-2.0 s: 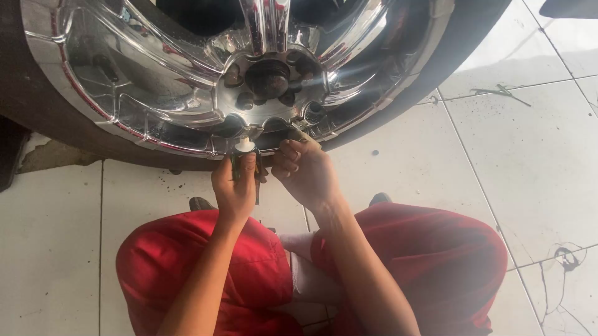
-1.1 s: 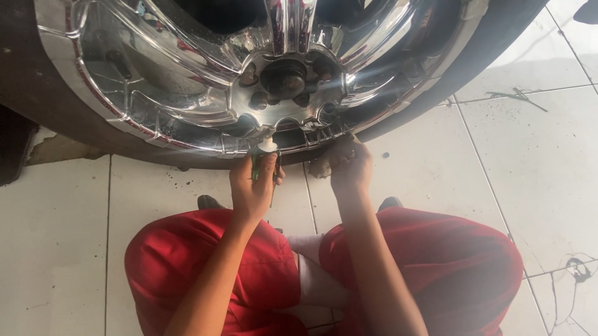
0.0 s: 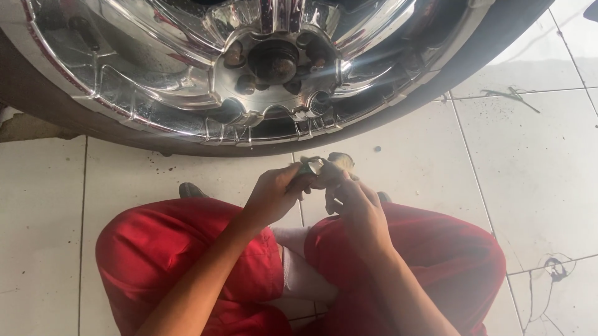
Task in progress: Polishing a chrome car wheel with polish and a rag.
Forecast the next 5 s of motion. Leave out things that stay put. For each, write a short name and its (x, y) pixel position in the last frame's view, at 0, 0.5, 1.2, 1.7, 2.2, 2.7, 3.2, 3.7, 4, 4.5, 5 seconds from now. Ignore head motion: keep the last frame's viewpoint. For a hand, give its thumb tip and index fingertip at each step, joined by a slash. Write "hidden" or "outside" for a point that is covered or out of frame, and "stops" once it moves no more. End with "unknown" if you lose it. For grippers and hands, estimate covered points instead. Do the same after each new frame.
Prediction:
tube of metal polish: (306, 172) (310, 177) (309, 182) (310, 182) (310, 182) (311, 179) (272, 168) (255, 162) (254, 164) (257, 165) (289, 207)
dirty polishing rag: (338, 168) (348, 169) (343, 171) (343, 171) (344, 170) (334, 163) (327, 170) (373, 162) (385, 173) (350, 171) (340, 194)
left hand: (309, 180)/(310, 174) (314, 182)/(314, 180) (315, 187)/(315, 186) (316, 189)/(312, 188) (317, 187)/(311, 191) (317, 185)/(321, 170) (270, 152)/(284, 157) (250, 144)/(263, 154) (248, 144)/(262, 157) (251, 146)/(265, 156) (300, 198)/(318, 184)
right hand: (347, 175)/(325, 184) (350, 180)/(332, 169) (335, 191)/(325, 177) (333, 190)/(324, 179) (334, 191)/(325, 176) (357, 177)/(335, 171) (357, 179)/(339, 165) (391, 165)/(381, 154) (404, 163)/(400, 151) (380, 168)/(361, 163) (385, 173)/(361, 154)

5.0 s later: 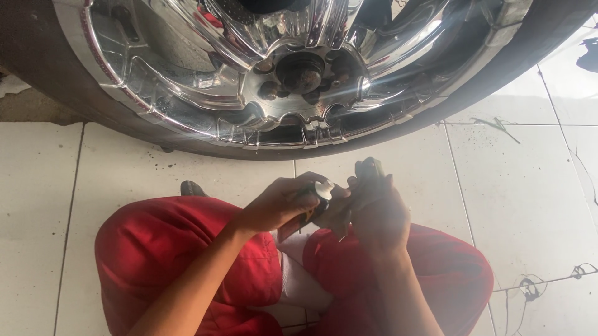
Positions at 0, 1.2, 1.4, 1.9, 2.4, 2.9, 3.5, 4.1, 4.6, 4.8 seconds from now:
tube of metal polish: (305, 207) (314, 205) (308, 211) (304, 207) (310, 201) (309, 201) (330, 212) (282, 174) (289, 172) (292, 172)
dirty polishing rag: (350, 198) (343, 195) (341, 201) (337, 217) (339, 224) (341, 212) (351, 206) (332, 195) (326, 141) (322, 140)
left hand: (317, 200)/(333, 187) (326, 190)/(332, 181) (323, 188)/(333, 182) (317, 182)/(329, 174) (306, 177)/(326, 189) (312, 181)/(326, 185) (333, 201)/(339, 196) (272, 148)/(291, 160) (283, 146)/(297, 157) (289, 147)/(301, 158)
right hand: (392, 181)/(370, 162) (381, 177)/(351, 161) (373, 178)/(344, 163) (373, 178)/(353, 173) (371, 186)/(353, 196) (377, 178)/(344, 162) (382, 177)/(350, 161) (347, 164)/(331, 168) (322, 154)/(329, 124) (322, 148)/(324, 123)

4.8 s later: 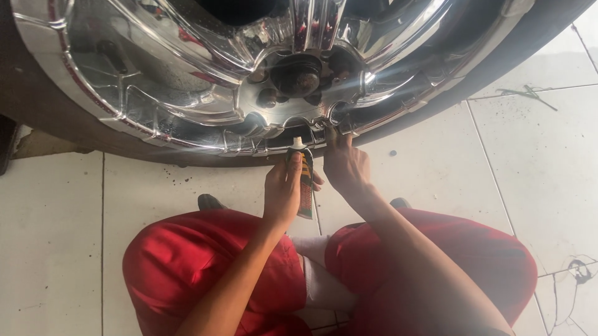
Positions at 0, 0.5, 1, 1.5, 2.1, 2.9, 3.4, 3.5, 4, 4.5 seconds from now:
dirty polishing rag: (332, 142) (339, 154) (331, 153) (331, 152) (331, 145) (334, 150) (331, 155) (331, 159) (329, 150) (327, 152)
right hand: (332, 151)/(332, 124) (338, 145)/(331, 128) (327, 155)/(331, 129) (328, 157)/(330, 128) (330, 154)/(331, 129) (330, 154)/(335, 142) (329, 146)/(328, 124) (330, 150)/(328, 128) (328, 156)/(328, 145) (325, 154)/(326, 133)

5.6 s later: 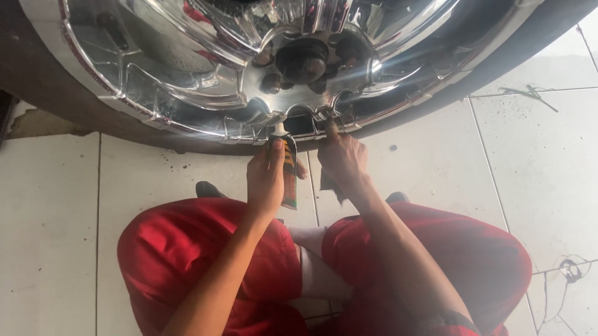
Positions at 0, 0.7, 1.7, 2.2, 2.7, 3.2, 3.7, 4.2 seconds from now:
tube of metal polish: (287, 168) (287, 169) (269, 163) (270, 162) (272, 164) (272, 163) (275, 165) (281, 168)
dirty polishing rag: (330, 157) (329, 148) (331, 144) (329, 144) (329, 156) (334, 136) (333, 155) (330, 156)
left hand: (277, 142)/(293, 155) (277, 142)/(293, 151) (253, 137)/(273, 147) (255, 135)/(274, 145) (258, 136)/(277, 145) (259, 135)/(278, 142) (262, 137)/(280, 147) (270, 139)/(287, 151)
right hand: (329, 140)/(331, 118) (323, 170)/(332, 126) (325, 153)/(342, 121) (323, 153)/(332, 120) (326, 143)/(332, 118) (331, 145)/(339, 118) (332, 140)/(325, 124) (335, 136)/(327, 126)

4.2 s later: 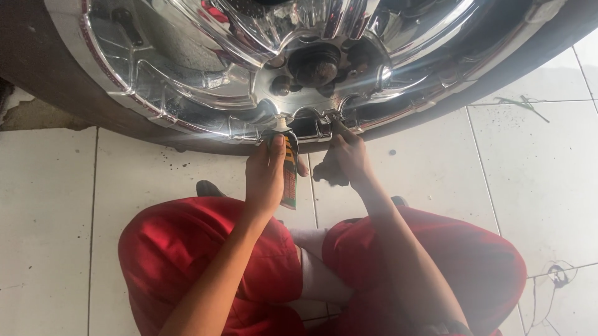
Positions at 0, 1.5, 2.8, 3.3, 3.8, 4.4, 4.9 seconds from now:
dirty polishing rag: (332, 157) (340, 135) (338, 135) (340, 140) (338, 158) (339, 130) (340, 140)
right hand: (337, 137)/(330, 127) (334, 139)/(342, 114) (336, 142)/(337, 114) (336, 153)/(339, 125) (337, 144)/(335, 114) (336, 137)/(339, 136) (338, 160)/(345, 135)

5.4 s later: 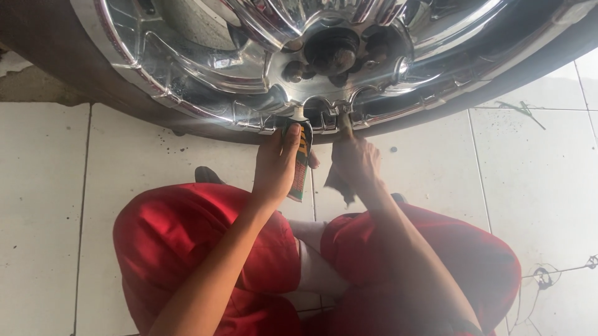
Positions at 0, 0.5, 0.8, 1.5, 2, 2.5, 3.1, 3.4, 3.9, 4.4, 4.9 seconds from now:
tube of metal polish: (301, 156) (303, 157) (303, 156) (302, 165) (341, 178) (345, 178) (346, 174) (349, 177) (346, 178) stops
dirty polishing rag: (342, 154) (345, 132) (344, 141) (351, 146) (380, 184) (374, 192) (385, 192) (383, 194) (381, 193) stops
left hand: (295, 127)/(307, 141) (298, 127)/(310, 143) (298, 128)/(309, 145) (300, 134)/(310, 148) (351, 174)/(345, 184) (351, 174)/(350, 182) (354, 182)/(358, 181) (354, 189)/(361, 183) (353, 187)/(351, 187) (350, 183)/(347, 187) (349, 180)/(349, 183)
right hand: (343, 140)/(345, 111) (342, 145)/(349, 109) (340, 140)/(341, 132) (347, 162)/(350, 145) (384, 174)/(375, 147) (383, 191)/(369, 155) (395, 196)/(381, 156) (391, 200)/(379, 159) (388, 200)/(375, 161) (385, 201)/(372, 161) (385, 201)/(370, 162)

